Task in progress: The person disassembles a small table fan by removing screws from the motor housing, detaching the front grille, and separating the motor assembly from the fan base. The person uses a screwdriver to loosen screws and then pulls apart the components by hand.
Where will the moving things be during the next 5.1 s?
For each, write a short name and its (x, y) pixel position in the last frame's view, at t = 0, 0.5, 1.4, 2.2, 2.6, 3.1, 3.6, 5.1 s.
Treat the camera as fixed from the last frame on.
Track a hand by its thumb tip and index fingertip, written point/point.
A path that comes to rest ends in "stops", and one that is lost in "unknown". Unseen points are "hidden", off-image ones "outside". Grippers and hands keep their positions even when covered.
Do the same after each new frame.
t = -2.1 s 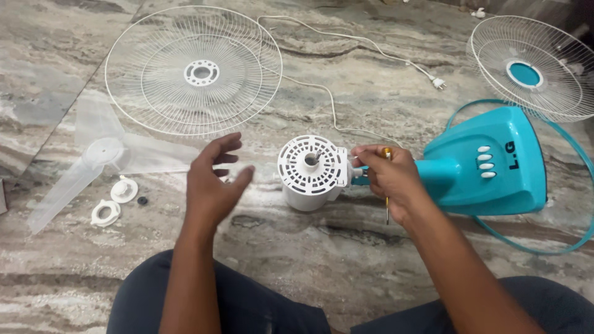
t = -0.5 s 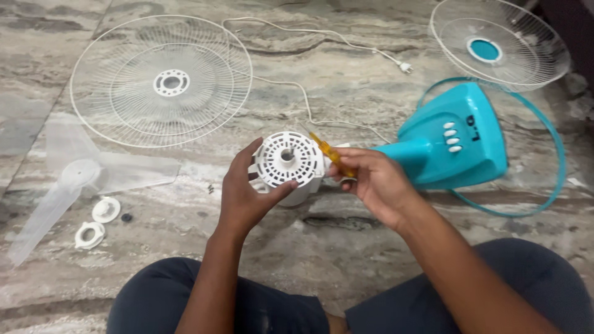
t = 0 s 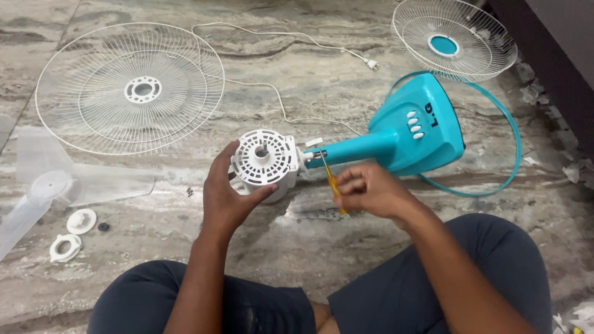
yellow screwdriver: (333, 186) (338, 203) (333, 205) (330, 205) (330, 205) (340, 214) (224, 236) (195, 224)
white slotted motor cover: (263, 157) (264, 158) (262, 158) (268, 165) (269, 167) (277, 163) stops
teal fan base with motor: (401, 135) (401, 138) (400, 141) (404, 140) (401, 142) (413, 144) stops
left hand: (276, 188)/(237, 142) (275, 190)/(237, 144) (275, 191)/(237, 143) (278, 197)/(237, 135) (277, 201)/(238, 133) (223, 209)/(211, 174) (173, 217)/(171, 210) (178, 199)/(168, 197)
right hand: (339, 204)/(338, 188) (342, 214)/(347, 215) (327, 213)/(346, 215) (303, 150)/(299, 148) (303, 154)/(303, 158) (336, 215)/(349, 206) (227, 245)/(231, 234) (201, 235)/(205, 233)

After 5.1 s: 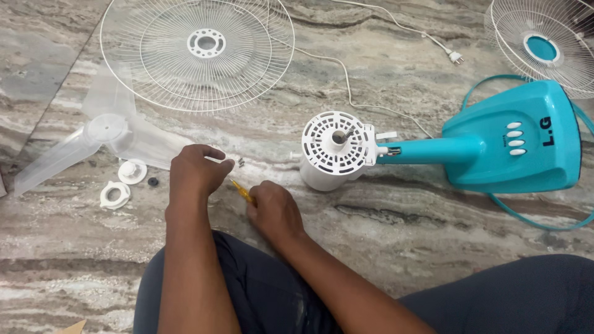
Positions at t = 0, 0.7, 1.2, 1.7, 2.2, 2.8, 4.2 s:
white slotted motor cover: (336, 143) (336, 143) (332, 147) (322, 147) (323, 145) (324, 145) (319, 143)
teal fan base with motor: (496, 145) (496, 145) (492, 145) (483, 143) (484, 141) (487, 142) (482, 141)
left hand: (231, 165)/(221, 161) (233, 152)/(222, 145) (338, 199)/(315, 94) (343, 181)/(310, 100) (357, 184)/(312, 115) (358, 173)/(312, 117) (358, 172)/(309, 113)
right hand: (251, 204)/(255, 203) (254, 193)/(259, 185) (386, 147)/(385, 138) (359, 144)/(364, 131) (361, 144)/(363, 138) (350, 157)/(352, 148) (356, 165)/(351, 143)

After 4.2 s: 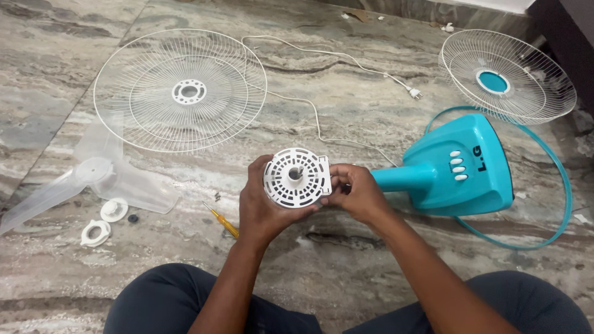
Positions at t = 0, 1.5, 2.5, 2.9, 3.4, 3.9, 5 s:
left hand: (318, 207)/(271, 154) (315, 208)/(268, 150) (317, 210)/(267, 150) (317, 217)/(266, 146) (316, 217)/(269, 150) (257, 171)/(264, 178) (266, 174)/(278, 198)
right hand: (323, 199)/(319, 178) (321, 199)/(326, 155) stops

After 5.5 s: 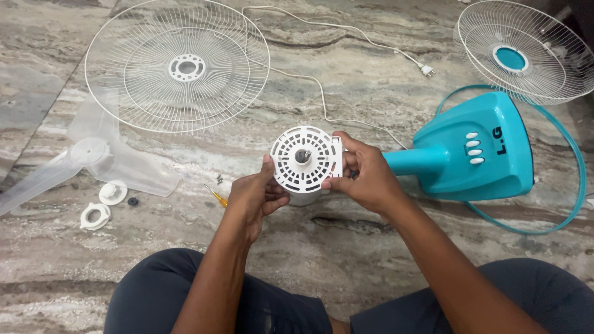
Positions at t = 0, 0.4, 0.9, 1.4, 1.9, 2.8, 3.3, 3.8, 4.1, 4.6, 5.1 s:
white slotted motor cover: (304, 159) (304, 159) (308, 156) (298, 160) (289, 166) (286, 171) (286, 171) (287, 169) stops
white motor housing shell: (303, 196) (302, 196) (304, 193) (290, 196) (277, 193) stops
left hand: (269, 156)/(281, 181) (267, 157)/(281, 181) (268, 170)/(279, 182) (307, 198)/(278, 143) (304, 199)/(278, 147) (311, 197)/(286, 157) (311, 196)/(288, 155) (304, 192)/(286, 152) (304, 193)/(286, 154) (302, 192)/(282, 152) (310, 200)/(273, 146)
right hand: (322, 185)/(330, 132) (323, 186)/(334, 131) (321, 188)/(332, 125) (296, 212)/(299, 131) (292, 204)/(263, 133) (295, 201)/(272, 161) (293, 201)/(273, 159) (290, 199)/(272, 156) (292, 198)/(269, 157) (291, 198)/(264, 155) (292, 199)/(264, 147)

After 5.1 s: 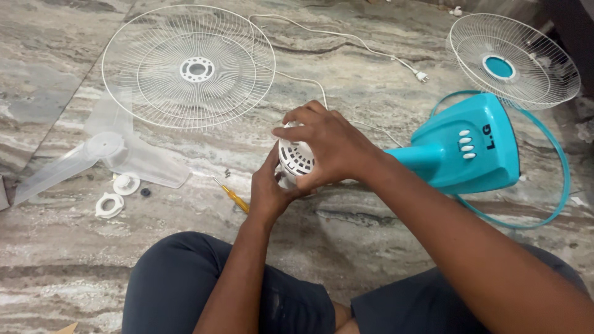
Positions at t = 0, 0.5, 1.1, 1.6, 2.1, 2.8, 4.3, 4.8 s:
white slotted motor cover: (299, 153) (294, 157) (264, 168) (235, 164) (233, 174) (249, 143) (246, 132) (246, 132)
white motor housing shell: (287, 181) (280, 178) (306, 152) stops
left hand: (316, 189)/(282, 139) (302, 188)/(274, 134) (242, 163)/(247, 144) (208, 168)/(208, 153) (209, 179)/(206, 167) (226, 144)/(221, 134) (228, 130)/(218, 114) (271, 161)/(266, 149)
right hand: (301, 183)/(277, 134) (298, 190)/(271, 128) (254, 202)/(236, 115) (274, 184)/(281, 162) (260, 192)/(265, 176) (250, 166)/(263, 152) (236, 186)/(229, 172) (321, 207)/(314, 197)

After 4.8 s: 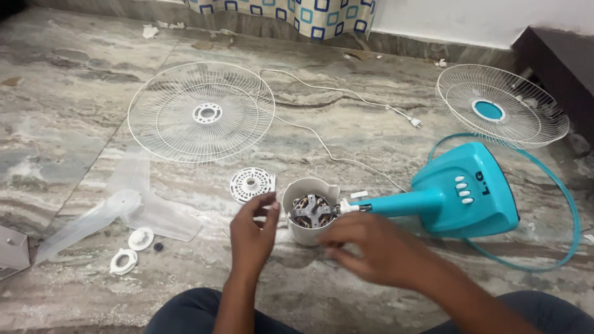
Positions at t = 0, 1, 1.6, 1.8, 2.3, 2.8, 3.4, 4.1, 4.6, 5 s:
teal fan base with motor: (449, 197) (460, 185) (461, 189) (463, 190) (463, 192) (463, 187) (467, 189) (480, 199) stops
white motor housing shell: (310, 210) (316, 190) (316, 192) (317, 193) (314, 192) (314, 189) (315, 191) (323, 200) (322, 202) (322, 209)
left hand: (279, 205)/(274, 193) (322, 232)/(292, 160) (321, 236)/(298, 159) (322, 236)/(299, 160) (323, 235)/(294, 158) (320, 235)/(289, 158) (323, 234)/(292, 160) (329, 238)/(305, 179) (325, 241)/(310, 182) (326, 258)/(307, 185)
right hand: (330, 255)/(322, 244) (359, 208)/(355, 197) (355, 222)/(348, 195) (356, 217)/(350, 200) (359, 214)/(348, 194) (359, 215)/(347, 193) (366, 212)/(350, 196) (369, 220)/(358, 205) (380, 220)/(358, 199) (380, 221)/(359, 202)

